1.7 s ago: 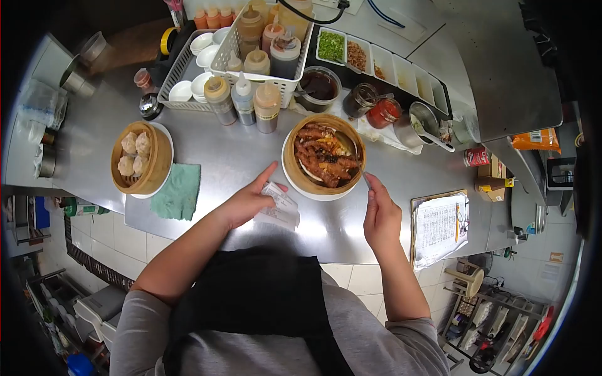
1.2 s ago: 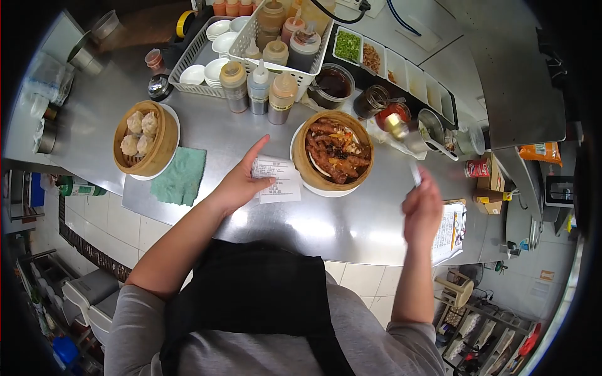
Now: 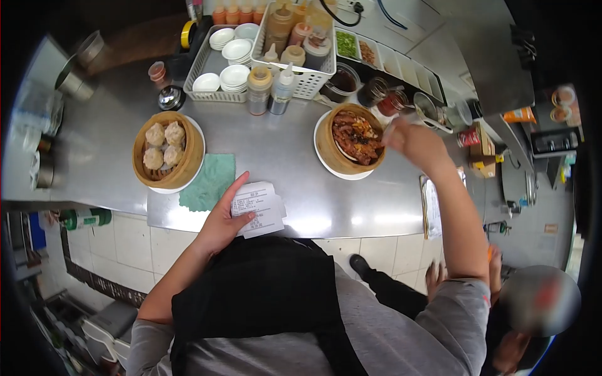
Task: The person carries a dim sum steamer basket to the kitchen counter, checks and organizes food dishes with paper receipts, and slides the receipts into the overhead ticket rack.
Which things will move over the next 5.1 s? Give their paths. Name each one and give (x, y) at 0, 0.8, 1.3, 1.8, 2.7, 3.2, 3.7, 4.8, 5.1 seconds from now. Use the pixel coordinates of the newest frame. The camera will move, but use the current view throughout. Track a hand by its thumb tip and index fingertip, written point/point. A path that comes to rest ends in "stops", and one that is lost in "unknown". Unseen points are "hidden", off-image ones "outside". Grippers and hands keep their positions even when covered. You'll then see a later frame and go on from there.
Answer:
bamboo steamer of chicken feet: (352, 138) (352, 138) (352, 138) (352, 138) (352, 138) (352, 138) (364, 144) (392, 206) (392, 206)
white round plate: (346, 144) (346, 144) (346, 144) (346, 144) (346, 144) (346, 144) (346, 144) (268, 208) (225, 231)
bunch of paper receipts: (258, 209) (219, 211) (202, 216) (222, 218) (222, 216) (209, 221) (263, 214) (250, 253) (210, 279)
squeeze bottle of red sauce: (399, 130) (312, 105) (315, 95) stops
white-tipped squeeze bottle of dark sauce: (282, 91) (282, 91) (283, 88) (398, 148) (366, 187) (258, 123) stops
left hand: (255, 216)/(248, 175) (216, 218)/(214, 179) (199, 223)/(195, 186) (217, 224)/(219, 187) (218, 222)/(217, 184) (204, 223)/(195, 176) (271, 193)/(279, 185) (243, 229)/(247, 220) (201, 258)/(204, 248)
right hand: (390, 131)/(398, 120) (305, 97)/(333, 85) (270, 89)/(291, 80) (406, 130)/(407, 123) (367, 165)/(375, 153) (377, 88)/(382, 82) (389, 132)/(387, 128) (264, 172)/(264, 166) (218, 170)/(221, 159)

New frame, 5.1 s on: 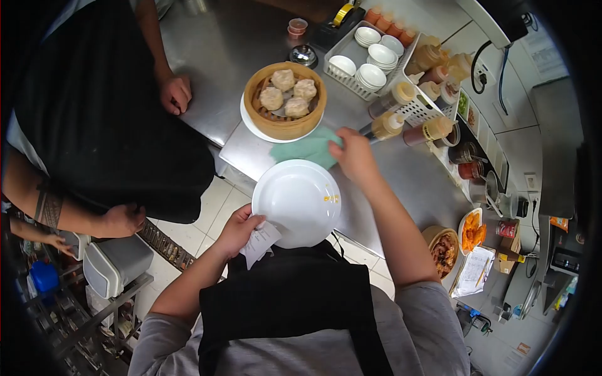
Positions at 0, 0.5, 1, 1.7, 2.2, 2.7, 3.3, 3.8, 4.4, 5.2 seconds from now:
bamboo steamer of chicken feet: (440, 252) (440, 252) (440, 252) (440, 252) (440, 252) (438, 258) (361, 182) (359, 181) (194, 146) (216, 27)
white round plate: (296, 203) (306, 189) (339, 192) (350, 181) (350, 181) (350, 181) (350, 181) (353, 185) (202, 153) (218, 39)
green cloth: (309, 149) (335, 164) (373, 227) (317, 198) (412, 197) stops
bunch of paper receipts: (260, 242) (272, 219) (284, 222) (297, 226) (282, 200) (150, 179) (285, 197) (299, 185) (138, 186) (179, 78)
left hand: (263, 216)/(270, 209) (275, 194)/(282, 191) (298, 193)/(301, 195) (310, 195)/(319, 196) (303, 179)/(309, 176) (153, 114)/(214, 34) (313, 179)/(316, 164) (330, 163)/(322, 165) (145, 148)/(159, 151) (183, 51)/(191, 65)
right hand: (332, 146)/(339, 138) (340, 202)/(335, 184) (385, 211)/(390, 203) (320, 195)/(320, 183) (466, 258)/(474, 258) (447, 279)/(444, 276) (396, 196)/(393, 190) (396, 205)/(377, 205) (221, 140)/(234, 149) (403, 138)/(411, 130)

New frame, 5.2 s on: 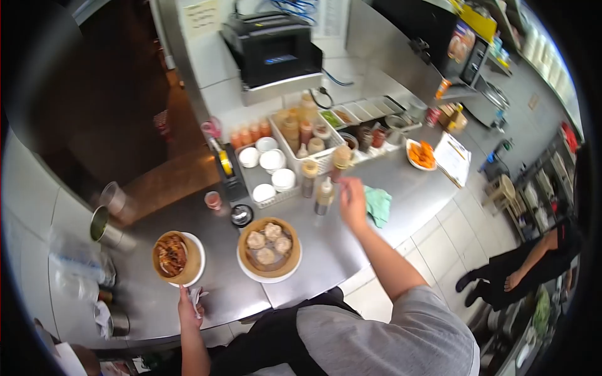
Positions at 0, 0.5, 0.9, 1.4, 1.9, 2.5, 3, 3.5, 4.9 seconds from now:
bamboo steamer of dumplings: (269, 247) (269, 247) (269, 247) (269, 247) (269, 247) (269, 247) (269, 247) (269, 247) (309, 228)
green cloth: (377, 205) (421, 186) (363, 223) (371, 221) stops
bunch of paper receipts: (197, 302) (214, 309) (245, 319) (264, 328) (279, 368) (269, 366) hidden hidden outside
wooden clothespin: hidden hidden hidden hidden (357, 271) (350, 295) (176, 201) (181, 224) hidden
left hand: (180, 284)/(192, 287) (197, 291)/(204, 293) (226, 310)/(234, 308) (252, 316)/(262, 313) (267, 354)/(282, 346) (257, 355)/(251, 348) (220, 199)/(219, 193) (216, 228)/(211, 222) (234, 370)/(230, 362)
right hand: (340, 193)/(339, 185) (419, 188)/(426, 182) (370, 229)/(365, 214) (403, 250)/(397, 250) (375, 265)/(357, 264) (358, 280)/(352, 286) (180, 189)/(179, 186) (171, 205)/(167, 190) (333, 221)/(337, 224)

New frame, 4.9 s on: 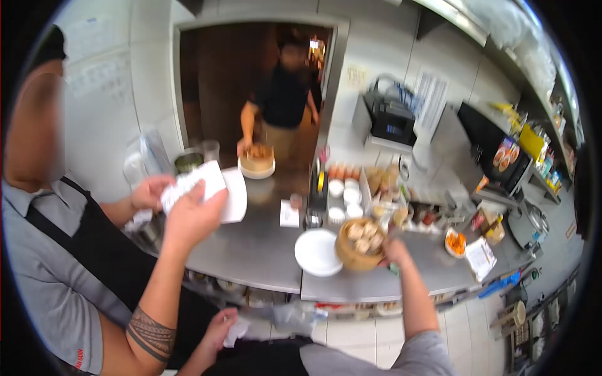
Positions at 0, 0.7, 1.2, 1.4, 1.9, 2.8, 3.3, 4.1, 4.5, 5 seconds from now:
bamboo steamer of dumplings: (362, 243) (317, 248) (319, 246) (320, 246) (323, 247) (311, 255) (245, 228) (257, 192) stops
white round plate: (319, 252) (319, 252) (319, 252) (319, 252) (325, 253) (312, 262) (250, 236) (259, 198) stops
green cloth: (392, 266) (392, 266) (392, 266) (392, 266) (392, 266) (392, 266) (392, 266) (363, 260) (363, 269) (363, 269)
bunch of paper receipts: (235, 330) (295, 278) (301, 274) (301, 272) (307, 274) (293, 285) (227, 253) (283, 248) (332, 232) (343, 221)
squeeze bottle of red sauce: (397, 219) (397, 219) (397, 219) (397, 219) (397, 219) (337, 255) (406, 223) (388, 218) stops
left hand: (237, 317)/(237, 310) (291, 253)/(295, 259) (294, 245)/(298, 255) (295, 242)/(298, 252) (309, 247)/(306, 260) (293, 258)/(291, 269) (227, 228)/(232, 240) (277, 233)/(273, 230) (332, 227)/(323, 212) (338, 216)/(340, 215)
right hand: (382, 241)/(382, 247) (340, 239)/(340, 243) (406, 216)/(414, 211) (403, 210)/(410, 207) (399, 205)/(408, 205) (337, 258)/(335, 243) (405, 210)/(411, 208) (365, 269)/(361, 260) (350, 264)/(351, 248) (355, 217)/(350, 214)

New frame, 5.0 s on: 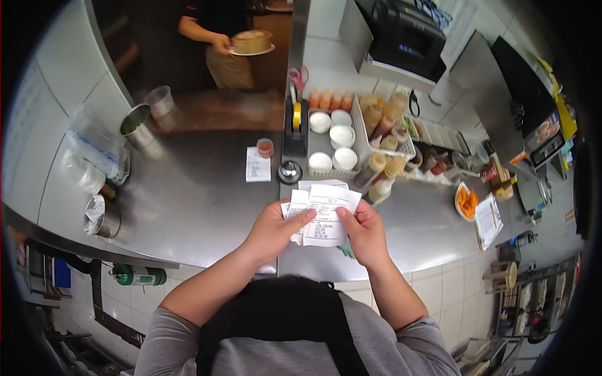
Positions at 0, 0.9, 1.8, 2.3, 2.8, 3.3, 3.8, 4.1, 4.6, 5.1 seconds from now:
bunch of paper receipts: (320, 214) (113, 139) hidden hidden hidden (560, 146) (552, 131) (559, 137) (562, 107) (388, 92)
left hand: (311, 209)/(315, 201) (99, 151)/(72, 96) unknown

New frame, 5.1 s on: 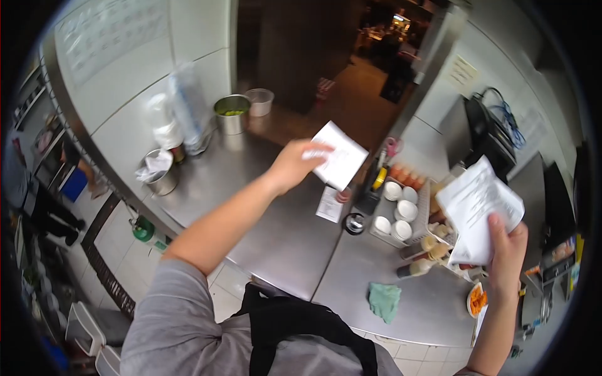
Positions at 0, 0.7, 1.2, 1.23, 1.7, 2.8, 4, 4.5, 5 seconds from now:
bunch of paper receipts: (480, 209) (435, 193) (427, 184) (427, 183) (420, 210) (503, 268) (507, 258) (506, 262) (472, 292)
single paper receipt: (336, 155) (158, 157) (161, 162) (160, 161) (154, 170) stops
left hand: (323, 160)/(330, 150) (154, 154)/(150, 153) (162, 168)/(158, 165) (162, 168)/(158, 164) (320, 158)/(328, 119) (431, 215)/(446, 212) (489, 246)/(484, 247) (488, 243)/(482, 252) (480, 282)/(467, 271)
right hand: (494, 217)/(487, 212) (449, 195)/(450, 192) (440, 184)/(438, 185) (440, 183)/(438, 185) (439, 209)/(436, 201) (518, 260)/(503, 255) (518, 279)/(522, 266) (525, 279)/(528, 268) (510, 299)/(515, 288)

